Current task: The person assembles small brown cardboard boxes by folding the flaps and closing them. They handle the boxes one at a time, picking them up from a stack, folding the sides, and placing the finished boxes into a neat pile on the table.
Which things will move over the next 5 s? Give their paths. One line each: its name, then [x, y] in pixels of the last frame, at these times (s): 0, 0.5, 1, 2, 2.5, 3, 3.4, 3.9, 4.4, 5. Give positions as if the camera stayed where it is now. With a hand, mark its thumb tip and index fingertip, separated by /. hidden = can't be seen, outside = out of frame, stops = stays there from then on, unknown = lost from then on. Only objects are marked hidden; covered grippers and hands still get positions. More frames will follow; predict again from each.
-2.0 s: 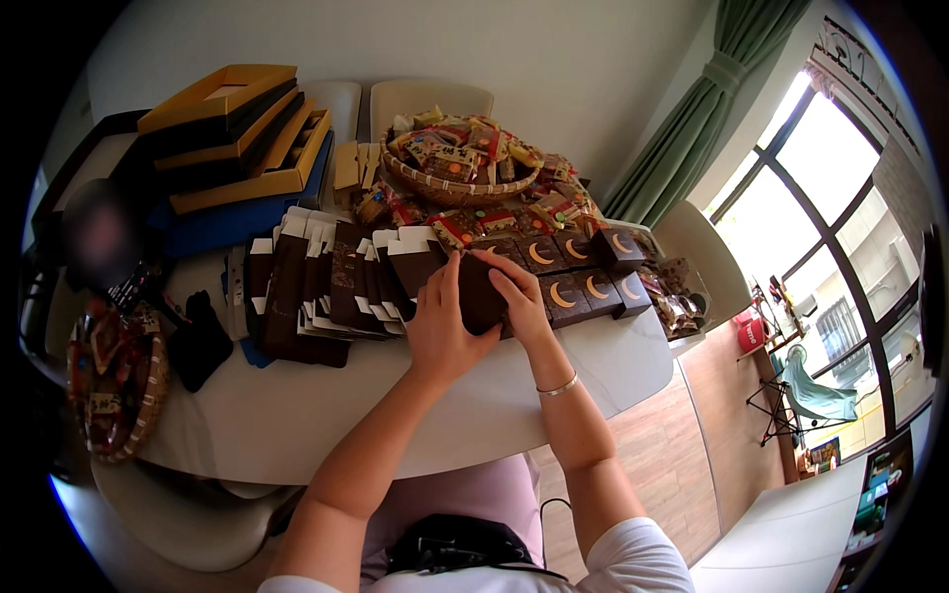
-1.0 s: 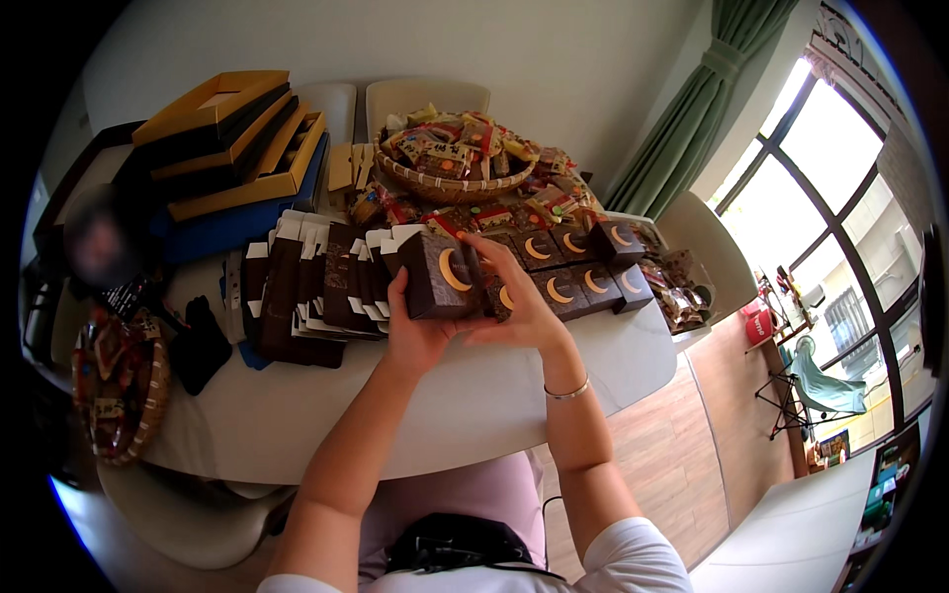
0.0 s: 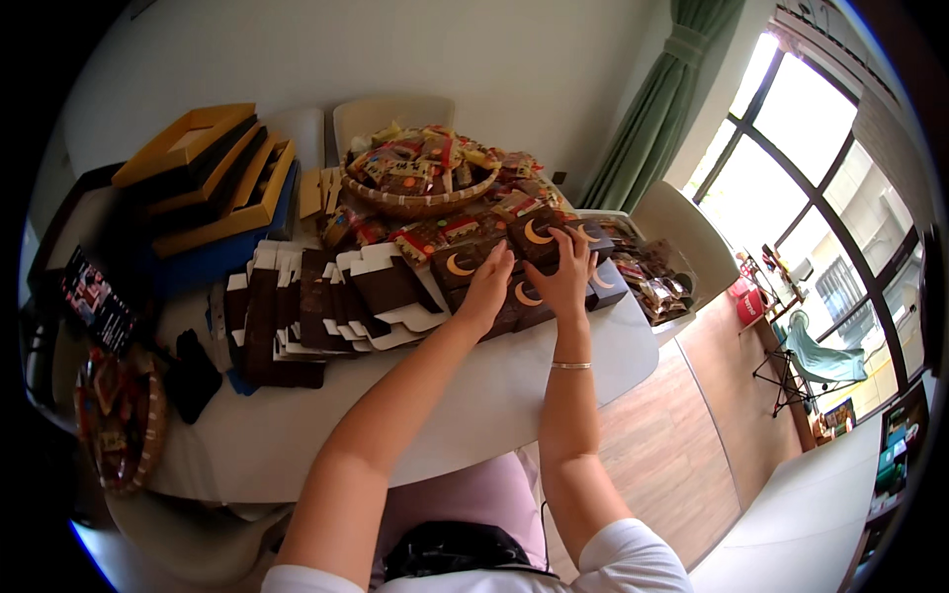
small brown box with crescent moon: [391, 286] [391, 286] [384, 286] [407, 281] [416, 289] [424, 289] [427, 297] [433, 299] [433, 299] [451, 305]
left hand: [513, 251]/[499, 240] [548, 242]/[524, 240] [378, 286]/[347, 262] [384, 292]/[375, 273] [374, 292]/[413, 281] [403, 300]/[420, 300] [384, 298]/[417, 288] [392, 299]/[409, 280] [400, 300]/[411, 283] [426, 314]/[425, 292]
right hand: [524, 265]/[549, 231] [554, 256]/[583, 234] [416, 306]/[426, 270] [433, 269]/[431, 259] [452, 264]/[440, 274] [450, 269]/[441, 262] [437, 282]/[442, 254] [438, 295]/[436, 266] [442, 289]/[434, 270] [482, 254]/[448, 260]

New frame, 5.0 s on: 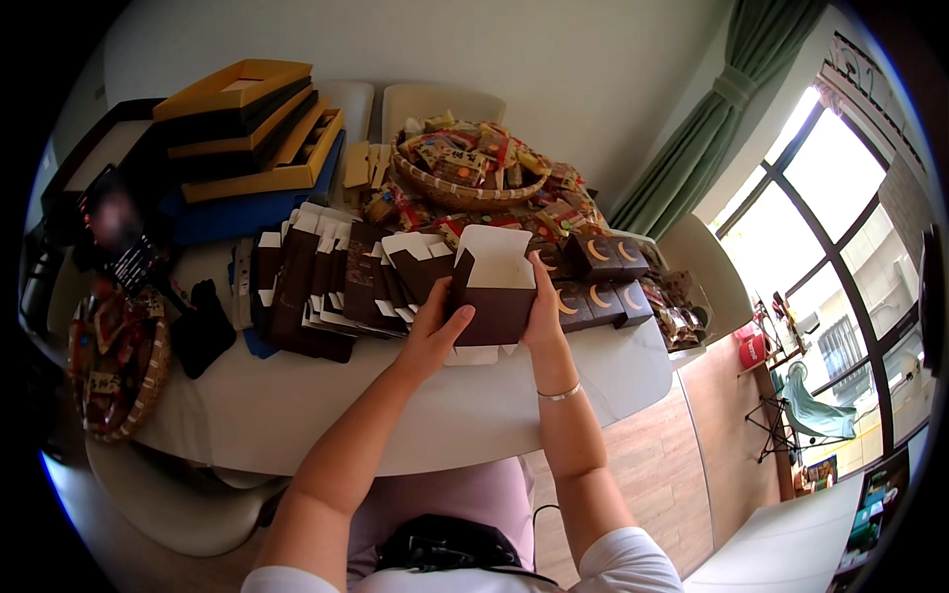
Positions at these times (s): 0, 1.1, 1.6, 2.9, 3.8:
small brown box with crescent moon: [492, 299] [488, 313] stops
left hand: [471, 303]/[470, 282] [479, 315]/[473, 284] [476, 306]/[468, 280] [484, 313]/[477, 289] [479, 306]/[457, 267]
right hand: [531, 255]/[497, 255] [504, 269]/[490, 259] [506, 266]/[493, 265] [510, 275]/[494, 263] [501, 282]/[487, 268]

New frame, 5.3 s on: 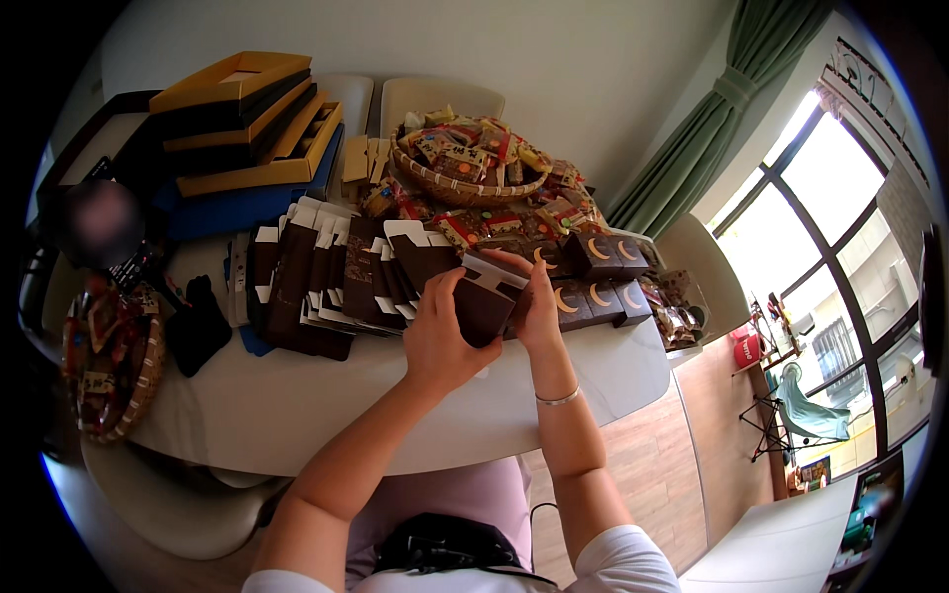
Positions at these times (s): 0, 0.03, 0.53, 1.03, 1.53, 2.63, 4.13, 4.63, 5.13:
small brown box with crescent moon: [485, 299] [485, 299] [478, 297] [483, 299] [477, 296] [475, 303] [485, 272] [475, 277] [485, 289]
left hand: [495, 336]/[459, 270] [495, 336]/[458, 270] [493, 332]/[444, 255] [492, 332]/[454, 257] [488, 329]/[440, 248] [491, 333]/[454, 250] [474, 311]/[431, 255] [477, 295]/[458, 266] [485, 307]/[441, 252]
right hand: [515, 262]/[492, 248] [516, 262]/[491, 249] [504, 269]/[496, 259] [496, 274]/[498, 266] [484, 281]/[487, 261] [480, 292]/[477, 267] [514, 272]/[532, 229] [495, 279]/[493, 250] [497, 276]/[497, 251]

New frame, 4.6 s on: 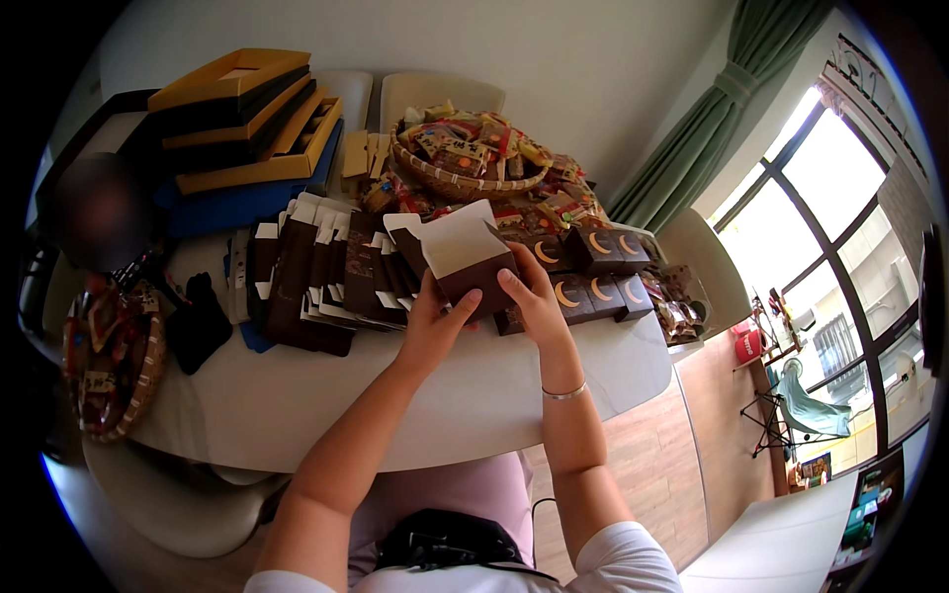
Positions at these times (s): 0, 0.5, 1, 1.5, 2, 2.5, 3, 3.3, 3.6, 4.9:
small brown box with crescent moon: [474, 271] [485, 284] [508, 305] [497, 305] [483, 300] [481, 294] [476, 291] [476, 292] [471, 293] [458, 277]
left hand: [476, 290]/[458, 261] [486, 302]/[440, 247] [500, 331]/[484, 270] [482, 314]/[480, 274] [495, 333]/[463, 270] [491, 329]/[459, 265] [487, 326]/[450, 250] [486, 324]/[448, 249] [485, 324]/[447, 245] [423, 267]/[459, 257]
right hand: [495, 274]/[493, 245] [497, 270]/[497, 245] [532, 252]/[521, 249] [509, 265]/[501, 263] [499, 262]/[490, 253] [505, 263]/[485, 245] [489, 273]/[476, 252] [486, 276]/[473, 253] [476, 282]/[466, 250] [464, 323]/[485, 234]

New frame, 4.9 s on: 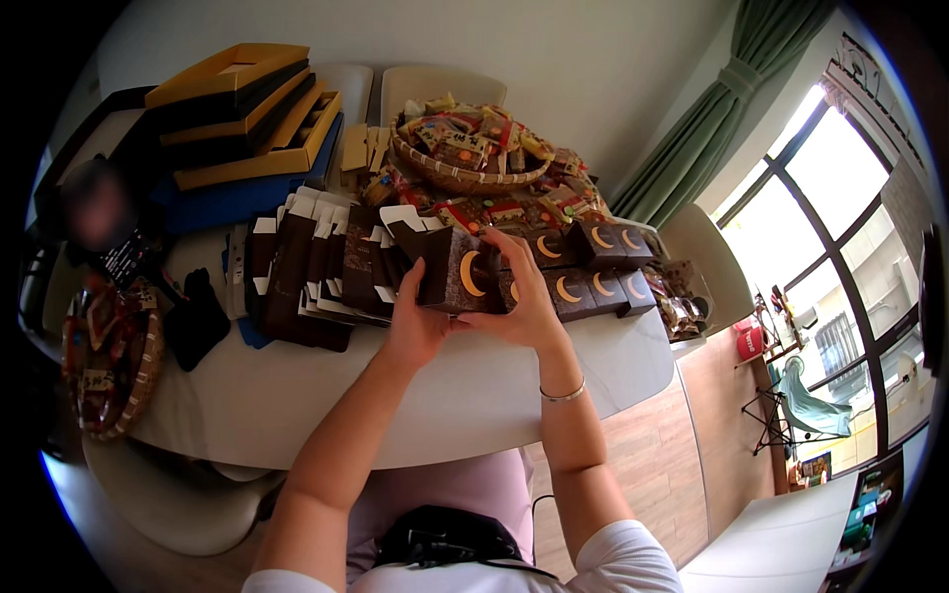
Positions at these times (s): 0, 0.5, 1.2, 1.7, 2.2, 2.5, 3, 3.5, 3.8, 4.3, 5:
small brown box with crescent moon: [460, 271] [470, 278] [553, 236] [564, 240] stops
small brown box with crescent moon: [409, 236] [409, 236] [409, 236] [409, 236] [465, 247] [434, 243] [435, 230] [527, 258] [553, 266] [524, 264] [556, 275]
left hand: [424, 261]/[461, 251] [456, 279]/[438, 250] [546, 234]/[517, 219] [550, 242]/[530, 240] [433, 263]/[414, 239] [431, 273]/[417, 248] [409, 263]/[397, 233] [455, 258]/[423, 220] [479, 274]/[435, 240] [456, 266]/[440, 246] [460, 278]/[456, 246]
right hand: [465, 318]/[488, 228] [473, 321]/[482, 240] [531, 261]/[565, 222] [553, 266]/[589, 229] [451, 295]/[460, 252] [441, 312]/[442, 273] [487, 259]/[495, 240] [508, 246]/[491, 242] [527, 243]/[502, 221] [516, 246]/[492, 229] [522, 247]/[499, 244]

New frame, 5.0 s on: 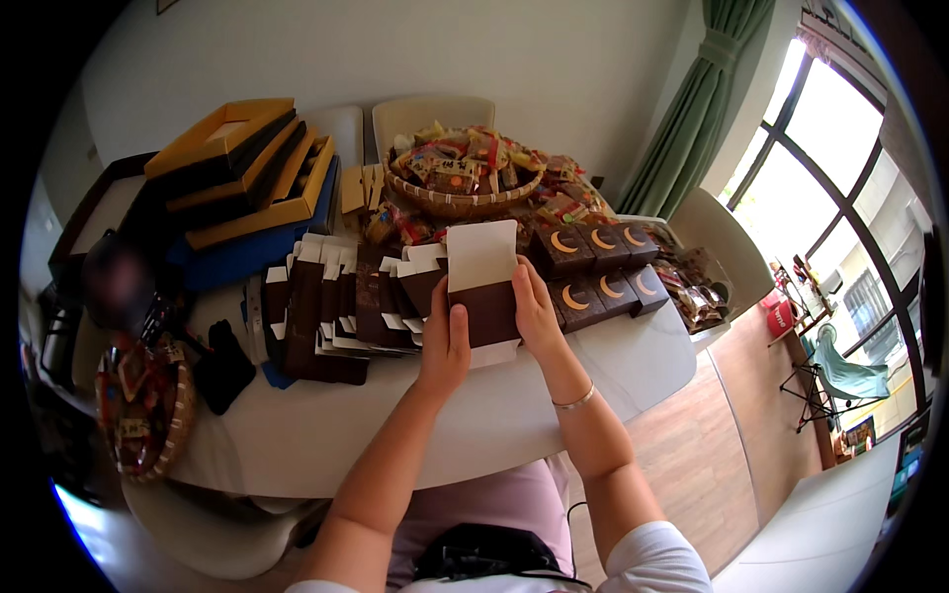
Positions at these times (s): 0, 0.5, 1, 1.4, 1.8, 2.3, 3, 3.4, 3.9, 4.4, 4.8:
small brown box with crescent moon: [483, 302] [485, 301] [489, 303] [493, 304] [502, 306] [500, 310] [501, 318] [495, 349] [490, 354] [500, 310] [497, 312]
left hand: [459, 304]/[454, 273] [462, 299]/[454, 272] [465, 298]/[453, 272] [467, 302]/[446, 270] [479, 309]/[453, 271] [481, 314]/[472, 281] [475, 301]/[476, 289] [459, 292]/[455, 283] [456, 296]/[455, 281] [515, 351]/[473, 272] [510, 341]/[471, 285]
right hand: [517, 264]/[496, 264] [515, 262]/[492, 261] [521, 261]/[495, 257] [530, 259]/[493, 262] [520, 271]/[498, 268] [516, 271]/[502, 271] [512, 272]/[501, 268] [492, 295]/[482, 287] [488, 299]/[477, 288] [508, 273]/[506, 255] [498, 285]/[489, 269]

